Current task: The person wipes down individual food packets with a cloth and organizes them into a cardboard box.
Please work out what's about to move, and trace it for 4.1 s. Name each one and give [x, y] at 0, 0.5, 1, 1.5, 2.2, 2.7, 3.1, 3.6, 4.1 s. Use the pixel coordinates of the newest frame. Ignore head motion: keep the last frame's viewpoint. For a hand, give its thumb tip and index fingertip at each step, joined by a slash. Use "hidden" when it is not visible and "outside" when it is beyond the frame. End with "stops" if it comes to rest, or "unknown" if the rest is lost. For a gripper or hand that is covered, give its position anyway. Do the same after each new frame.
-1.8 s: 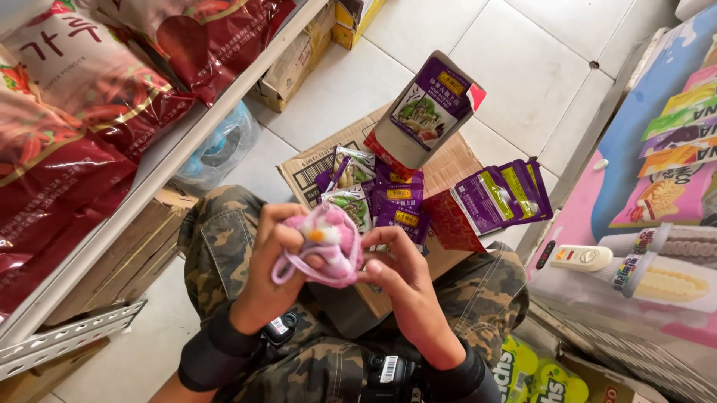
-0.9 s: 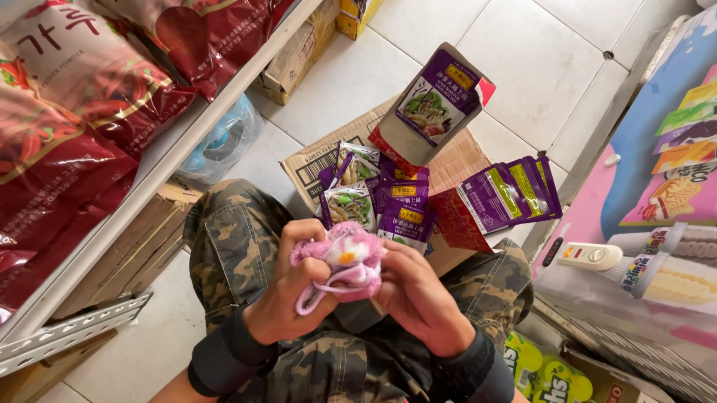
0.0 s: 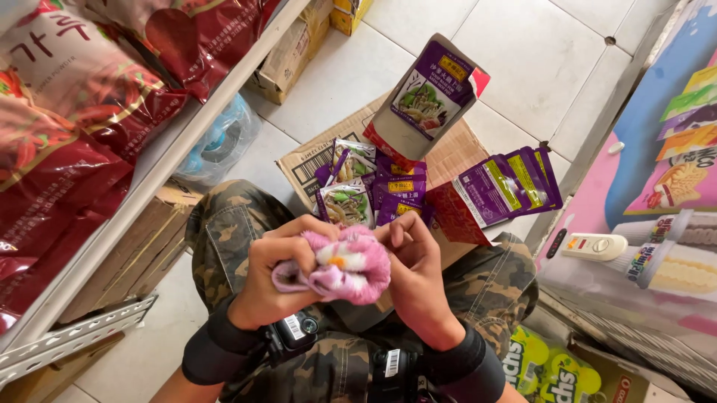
pink cloth: [342, 265] [353, 265] [485, 269] [451, 245] [488, 251] [408, 279] [428, 306] [364, 285] [350, 310]
purple soup base packet: [399, 213] [399, 213] [399, 213] [399, 213] [399, 213] [396, 239] [385, 275] [336, 240] [355, 272]
purple and red display box: [423, 103] [423, 103] [423, 103] [423, 103] [397, 99] [396, 95] [402, 114] stops
flattened brown cardboard: [381, 188] [381, 188] [381, 188] [381, 188] [377, 204] stops
left hand: [339, 290]/[303, 277] [355, 298]/[345, 230] [372, 245]/[360, 223] [349, 168]/[351, 129] [352, 143]/[340, 138] [346, 154]/[364, 117] [377, 284]/[377, 231] [309, 246]/[380, 255] [319, 267]/[373, 290]
right hand: [374, 245]/[392, 242] [380, 262]/[375, 234] [480, 283]/[503, 253] [440, 261]/[483, 202] [487, 278]/[485, 207] [408, 297]/[405, 246] [428, 333]/[427, 269] [366, 311]/[366, 275] [343, 314]/[361, 293]

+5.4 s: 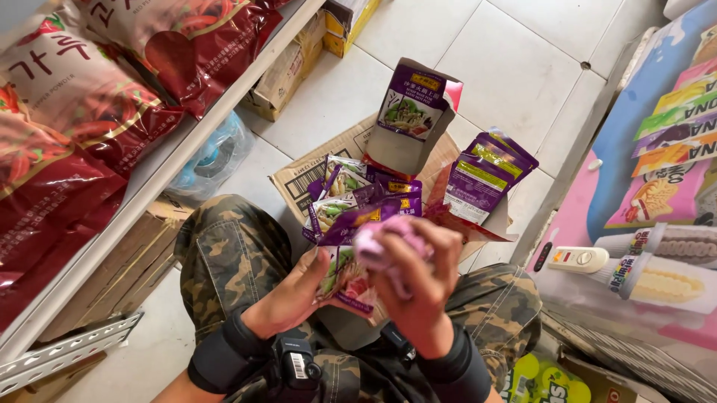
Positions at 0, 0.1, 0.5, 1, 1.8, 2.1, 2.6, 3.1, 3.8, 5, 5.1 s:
pink cloth: [389, 247] [411, 226] [385, 261] [342, 310] [349, 323] [327, 297] [347, 254] [422, 223] [414, 256] [368, 189] [368, 190]
purple soup base packet: [353, 255] [352, 271] [346, 243] [345, 232] [305, 245] [334, 245] [318, 276] [331, 264] [419, 185] [406, 103] [408, 97]
left hand: [321, 248]/[368, 251] [319, 252]/[366, 255] [313, 235]/[362, 247] [304, 223]/[358, 236] [246, 185]/[351, 185] [301, 208]/[372, 205] [309, 217]/[373, 231] [295, 199]/[369, 198] [382, 180]/[385, 154] [381, 79]/[387, 72] [378, 83]/[384, 72]
right hand: [373, 261]/[383, 234] [400, 239]/[409, 210] [370, 273]/[382, 246] [335, 329]/[334, 301] [358, 340]/[343, 311] [331, 308]/[324, 274] [335, 258]/[348, 237] [411, 227]/[424, 202] [408, 264]/[417, 206] [363, 194]/[398, 151] [362, 194]/[397, 150]

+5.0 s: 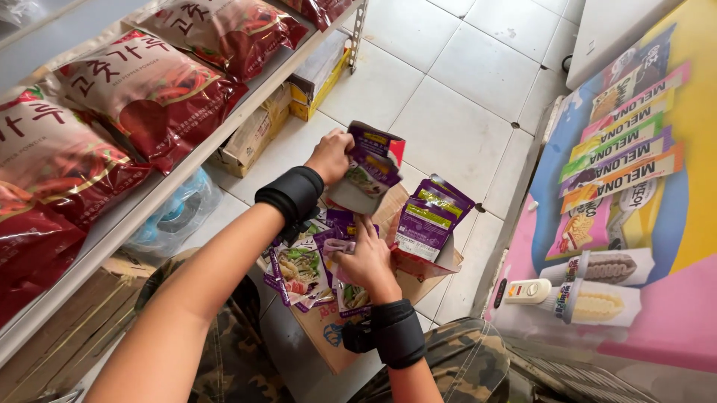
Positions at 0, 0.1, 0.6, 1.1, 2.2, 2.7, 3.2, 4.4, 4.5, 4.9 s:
pink cloth: [339, 249] [340, 250] [334, 255] [337, 252] [331, 308] [329, 313] [289, 334] [315, 344] [338, 312] [308, 363]
purple soup base packet: [303, 270] [303, 270] [303, 270] [303, 270] [319, 280] [294, 297] [295, 300] [292, 312] [302, 323] [290, 306]
left hand: [345, 154]/[349, 148] [343, 157]/[347, 148] [355, 161]/[361, 158] [362, 149]/[367, 137] [308, 294]/[308, 272] [292, 336]/[304, 270] [251, 292]/[327, 295] [274, 297]/[318, 298] [284, 302]/[319, 308] [265, 288]/[324, 293]
right hand: [335, 253]/[364, 213] [334, 254]/[363, 212] [328, 254]/[359, 212] [329, 253]/[361, 214] [336, 306]/[338, 278] [319, 309]/[335, 288] [282, 345]/[293, 323] [296, 365]/[307, 343] [314, 334]/[331, 306] [295, 382]/[301, 360]

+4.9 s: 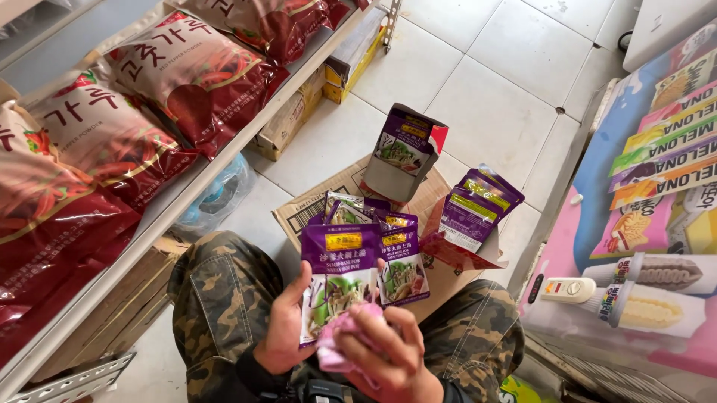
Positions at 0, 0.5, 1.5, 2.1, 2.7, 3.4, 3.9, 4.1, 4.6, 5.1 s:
pink cloth: [345, 338] [397, 310] [356, 323] [347, 304] [412, 306] [404, 292] [386, 336] [385, 335] [386, 333] [388, 330]
purple soup base packet: [339, 280] [358, 286] [374, 270] [357, 285] [354, 280] [371, 228] [405, 160] [411, 151] [421, 153] [408, 153]
purple soup base packet: [348, 212] [348, 212] [348, 212] [348, 212] [348, 212] [348, 212] [348, 212] [348, 212] [348, 212] [344, 229]
left hand: [305, 261]/[364, 270] [346, 288]/[365, 258] [328, 265]/[378, 265] [318, 270]/[360, 239] [366, 277]/[389, 268] [382, 179]/[386, 180] [406, 129]/[408, 129] [399, 130]/[402, 134] [407, 136]/[403, 112] [345, 238]/[315, 211]
right hand: [331, 356]/[340, 334] [388, 330]/[386, 271] [355, 334]/[348, 307] [340, 309]/[351, 289] [415, 301]/[415, 231] [392, 312]/[394, 272] [380, 335]/[386, 283] [381, 335]/[387, 284] [378, 335]/[390, 292] [380, 327]/[387, 288]

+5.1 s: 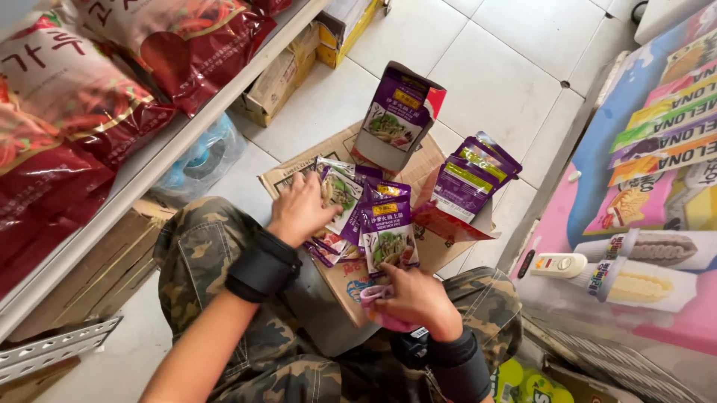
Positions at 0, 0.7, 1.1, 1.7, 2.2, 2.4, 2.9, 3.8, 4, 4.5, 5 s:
pink cloth: [383, 305] [416, 249] [360, 266] [417, 218] [432, 214] [416, 245] [416, 317] [383, 239] [395, 213] [406, 223] [469, 264]
purple soup base packet: [338, 201] [358, 220] [360, 232] [357, 258] [349, 244] [351, 239] [372, 247] [377, 197] [363, 215] [359, 237] [363, 232]
left hand: [340, 211]/[310, 182] [331, 230]/[334, 226] [312, 243]/[356, 204] [342, 258]/[359, 212] [321, 245]/[348, 209] [324, 239]/[350, 209] [306, 184]/[365, 203] [348, 220]/[383, 204] [340, 210]/[387, 198] [337, 219]/[377, 205] [337, 227]/[390, 213]
right hand: [375, 302]/[383, 263] [414, 240]/[424, 215] [338, 267]/[362, 244] [398, 218]/[416, 201] [426, 207]/[435, 183] [422, 238]/[420, 198] [383, 304]/[411, 288] [365, 236]/[388, 213] [383, 213]/[402, 195] [397, 221]/[412, 199] [471, 263]/[456, 203]

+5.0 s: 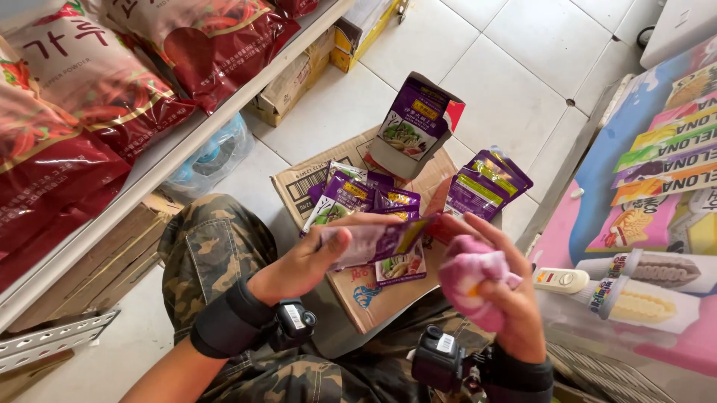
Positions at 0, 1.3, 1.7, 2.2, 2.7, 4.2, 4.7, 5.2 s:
pink cloth: [475, 280] [370, 290] [369, 285] [369, 288] [369, 287] [348, 304] [347, 303] [361, 297]
purple soup base packet: [373, 241] [388, 141] [397, 132] [394, 139] [376, 181] stops
purple soup base packet: [339, 204] [339, 204] [339, 204] [339, 204] [332, 224] [343, 275] [329, 267] [330, 257]
left hand: [349, 234]/[399, 224] [392, 109]/[394, 101] [386, 115]/[390, 116] [396, 115]/[397, 98] [347, 229]/[324, 196] [307, 233]/[359, 201] [299, 225]/[351, 196] [320, 225]/[344, 194]
right hand: [478, 279]/[464, 218] [367, 304]/[370, 246] [365, 303]/[369, 244] [365, 299]/[368, 246] [368, 301]/[370, 248] [324, 312]/[345, 289] [327, 318]/[345, 294] [342, 308]/[359, 287]

